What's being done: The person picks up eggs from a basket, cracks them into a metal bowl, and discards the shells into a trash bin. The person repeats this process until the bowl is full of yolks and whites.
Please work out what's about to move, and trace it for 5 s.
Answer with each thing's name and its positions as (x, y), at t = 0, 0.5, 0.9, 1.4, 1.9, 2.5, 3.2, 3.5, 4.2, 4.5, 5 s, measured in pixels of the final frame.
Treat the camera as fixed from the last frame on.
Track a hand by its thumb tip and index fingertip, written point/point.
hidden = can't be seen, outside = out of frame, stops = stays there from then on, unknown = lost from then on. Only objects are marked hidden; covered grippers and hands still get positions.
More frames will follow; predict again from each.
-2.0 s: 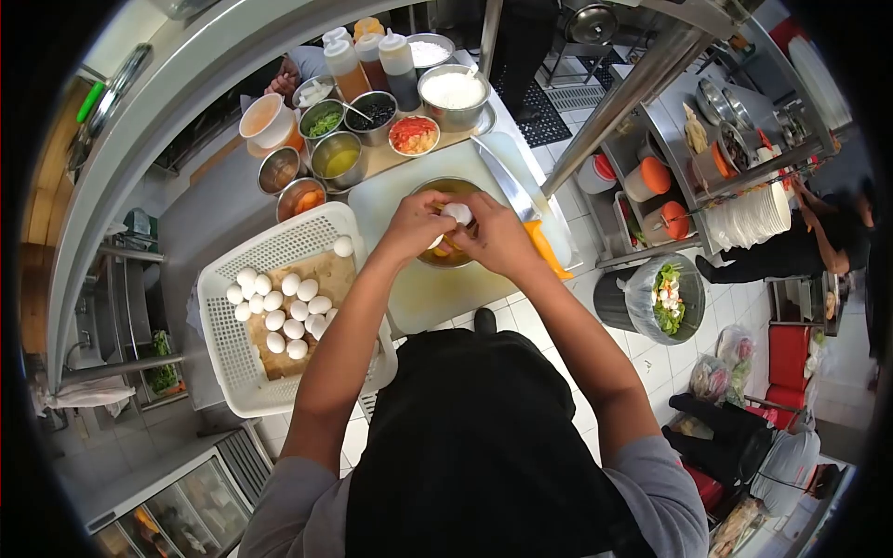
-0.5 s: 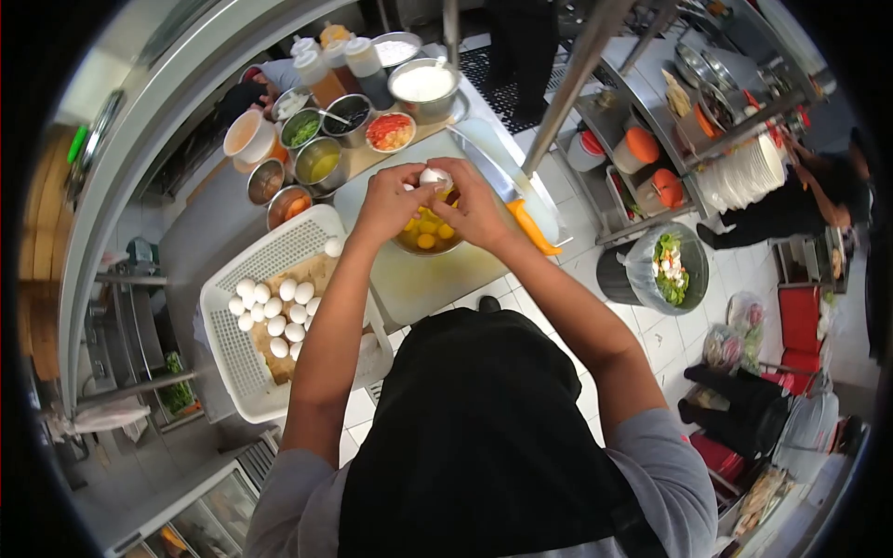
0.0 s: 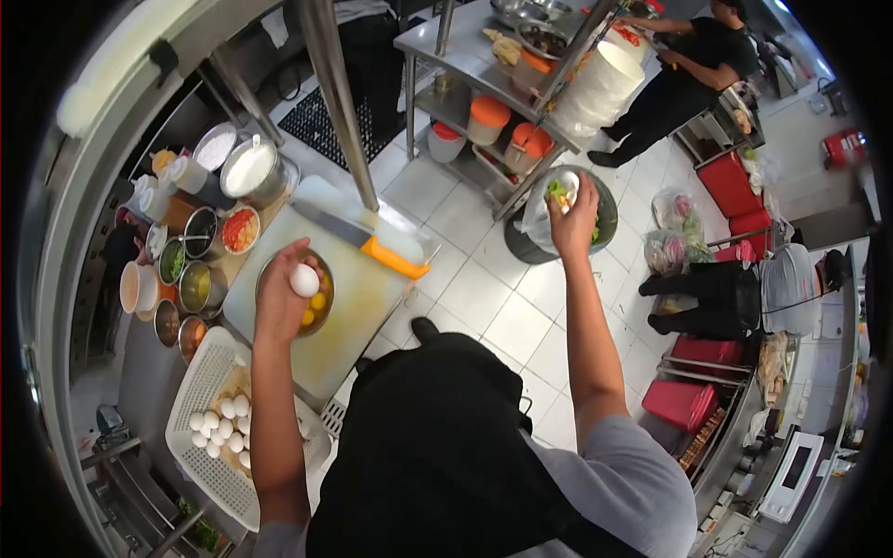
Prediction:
white egg: (303, 280) (374, 228) (396, 140) (326, 239) (290, 282) (279, 287) (346, 263) (489, 264) hidden hidden hidden
white egg: (239, 405) (239, 405) (239, 405) (239, 405) (239, 405) (239, 405) hidden hidden (311, 365) (338, 301) (398, 137)
white egg: (227, 408) (227, 408) (227, 408) (227, 408) (227, 408) (227, 408) hidden hidden hidden (324, 328) (258, 329)
left hand: (296, 255)/(308, 243) (334, 254)/(325, 228) (287, 289)/(279, 263) (311, 254)/(308, 227) (294, 286)/(294, 272) (285, 296)/(277, 283) (218, 377)/(204, 374) (252, 402)/(240, 396) (303, 347)/(306, 324) (313, 305)/(328, 303) (254, 321)/(259, 306)
right hand: (542, 195)/(567, 174) (381, 240)/(377, 213) (393, 148)/(392, 135) (340, 221)/(330, 223) (296, 292)/(281, 270) (297, 298)/(275, 283) (354, 269)/(338, 247) (496, 249)/(487, 249) (330, 359)/(296, 339) (354, 305)/(333, 276) (403, 128)/(400, 125)

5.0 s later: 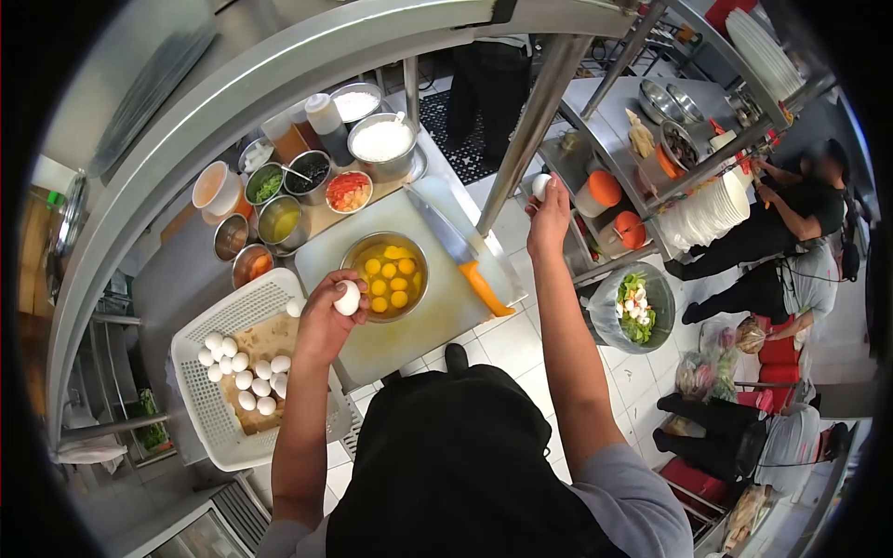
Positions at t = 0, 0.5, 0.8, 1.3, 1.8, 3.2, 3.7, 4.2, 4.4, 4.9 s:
white egg: (543, 186) (466, 241) (396, 261) (381, 278) (381, 271) (535, 266) hidden hidden hidden hidden
white egg: (346, 297) (377, 294) (388, 292) (364, 302) hidden (370, 264) (463, 298) (543, 189) (521, 191) (426, 253)
left hand: (343, 287)/(353, 274) (387, 267)/(389, 249) (404, 273)/(402, 246) (379, 283)/(387, 266) (383, 271)/(386, 264) (377, 247)/(387, 239) (455, 287)/(461, 272) (377, 264)/(397, 270) (369, 266)/(388, 271) (418, 264)/(424, 241)
right hand: (550, 180)/(544, 174) (483, 222)/(468, 228) (401, 240)/(409, 251) (380, 264)/(390, 272) (381, 287)/(375, 256) (534, 275)/(537, 248) (489, 319)/(487, 283) (549, 191)/(545, 180) (532, 190)/(526, 180) (438, 237)/(433, 246)

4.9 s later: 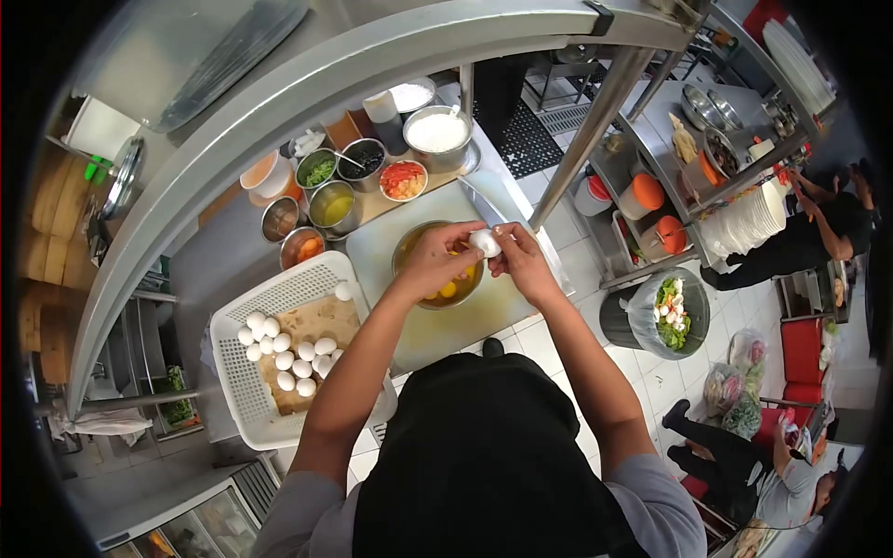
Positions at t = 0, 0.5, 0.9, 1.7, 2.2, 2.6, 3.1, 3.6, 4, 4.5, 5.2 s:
white egg: (484, 243) (444, 249) (441, 248) (440, 234) (662, 281) hidden hidden hidden hidden hidden hidden
white egg: (306, 350) (306, 350) (306, 350) (306, 350) (306, 350) (310, 348) (345, 323) (573, 235) (585, 192) (494, 246) (452, 257)
white egg: (255, 321) (255, 321) (255, 321) (255, 321) (255, 321) (255, 321) (255, 321) (255, 321) (255, 318) (431, 282) hidden
left hand: (477, 253)/(484, 231) (445, 255)/(447, 243) (441, 253)/(441, 242) (431, 251)/(428, 225) (325, 357)/(313, 338) (317, 352)/(316, 339) (337, 322)/(339, 306) (266, 314)/(245, 311) (251, 312)/(250, 303) (450, 258)/(456, 237) (447, 259)/(453, 249)
right hand: (498, 229)/(491, 237) (448, 269)/(446, 241) (440, 266)/(442, 239) (447, 249)/(439, 224) (672, 284)/(660, 276) (622, 284)/(618, 271) (390, 330)/(374, 303) (577, 236)/(571, 220) (591, 192)/(592, 185) (514, 231)/(499, 237) (455, 271)/(454, 244)

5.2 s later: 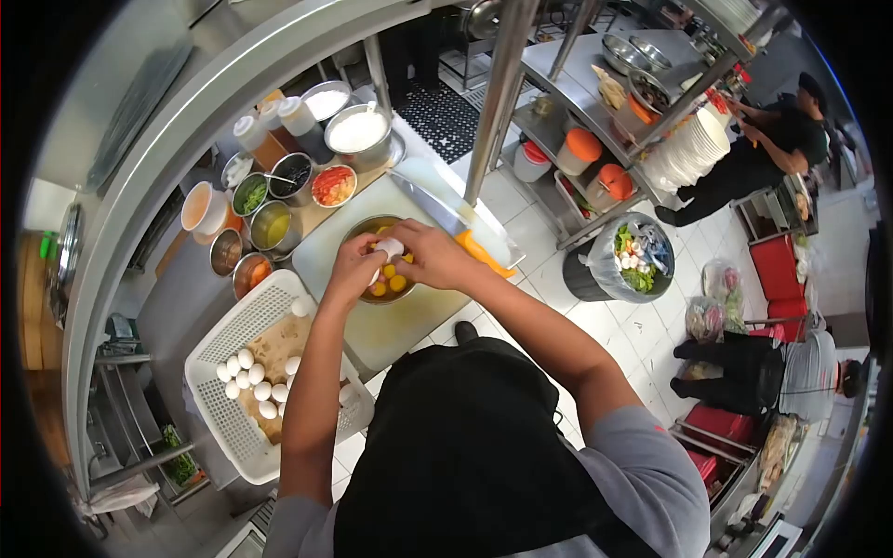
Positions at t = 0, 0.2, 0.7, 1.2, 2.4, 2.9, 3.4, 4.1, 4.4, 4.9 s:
white egg: (389, 248) (387, 252) (379, 244) (371, 235) hidden hidden hidden hidden hidden hidden
white egg: hidden hidden hidden (353, 243) (526, 150) (482, 198) (387, 236) (368, 241) (354, 245) (418, 239)
left hand: (386, 251)/(391, 241) (386, 242)/(387, 238) (384, 239)/(383, 238) (378, 239)/(376, 222) (421, 251)/(425, 246) (415, 235)/(415, 219) (388, 244)/(389, 229) (378, 242)/(369, 243) (355, 252)/(348, 236) (390, 248)/(388, 237)
right hand: (395, 261)/(389, 235) (390, 263)/(384, 238) (386, 251)/(380, 234) (387, 249)/(374, 218) (529, 154)/(529, 143) (498, 192)/(480, 187) (397, 241)/(394, 220) (382, 261)/(373, 242) (394, 243)/(365, 233) (423, 253)/(415, 223)

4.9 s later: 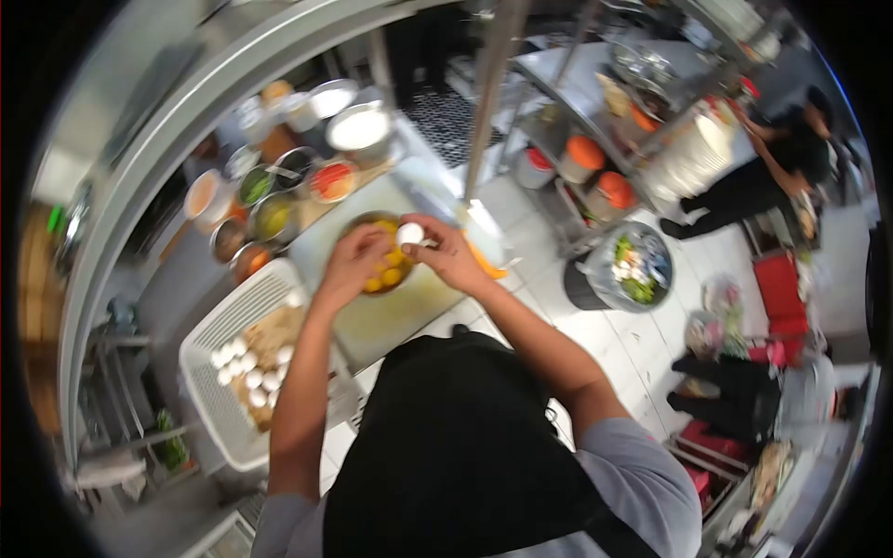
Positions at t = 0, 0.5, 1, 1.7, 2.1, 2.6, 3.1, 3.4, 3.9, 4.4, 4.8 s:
white egg: hidden hidden hidden (410, 248) (509, 145) (414, 226) (375, 237) (370, 238) (347, 236) (617, 232) hidden
white egg: hidden hidden hidden (384, 283) (370, 287) hidden hidden hidden (333, 253) (368, 254) (461, 243)
left hand: (382, 242)/(382, 232) (233, 356)/(220, 353) (256, 357)/(237, 354) (377, 269)/(384, 269) (369, 268)/(376, 266) (402, 236)/(404, 215) (374, 241)/(377, 232) (373, 243)/(373, 234) (351, 249)/(347, 226) (368, 241)/(378, 229) (470, 248)/(461, 224)
right hand: (414, 249)/(409, 219) (657, 280)/(651, 280) (454, 267)/(446, 257) (423, 260)/(417, 229) (508, 151)/(507, 139) (432, 215)/(421, 215) (377, 251)/(367, 226) (374, 251)/(367, 231) (377, 252)/(357, 230) (612, 242)/(630, 229) (465, 266)/(472, 230)

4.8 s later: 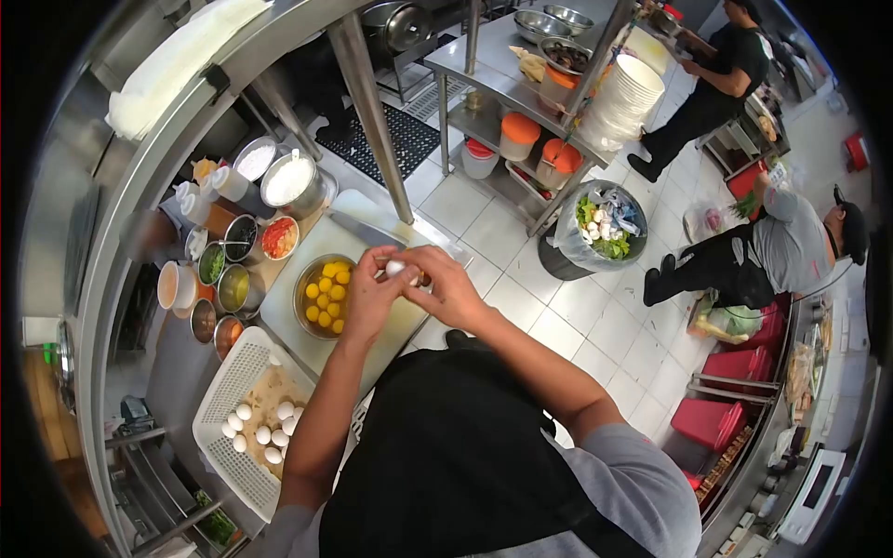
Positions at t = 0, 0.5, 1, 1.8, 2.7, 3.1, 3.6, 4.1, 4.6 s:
white egg: (396, 268) (426, 157) (356, 261) hidden (297, 293) (262, 289) (404, 249) hidden hidden
left hand: (407, 270)/(394, 247) (338, 279)/(348, 276) (349, 276)/(344, 252) (319, 282)/(310, 278) (302, 298)/(296, 283) (265, 300)/(261, 276) (298, 300)/(286, 273) (574, 225)/(564, 191) (240, 422)/(226, 414)
right hand: (404, 290)/(401, 253) (424, 155)/(421, 147) (362, 244)/(360, 250) (308, 311)/(293, 292) (318, 289)/(297, 281) (312, 273)/(285, 260) (415, 267)/(403, 230) (644, 240)/(649, 235) (558, 284)/(559, 269)

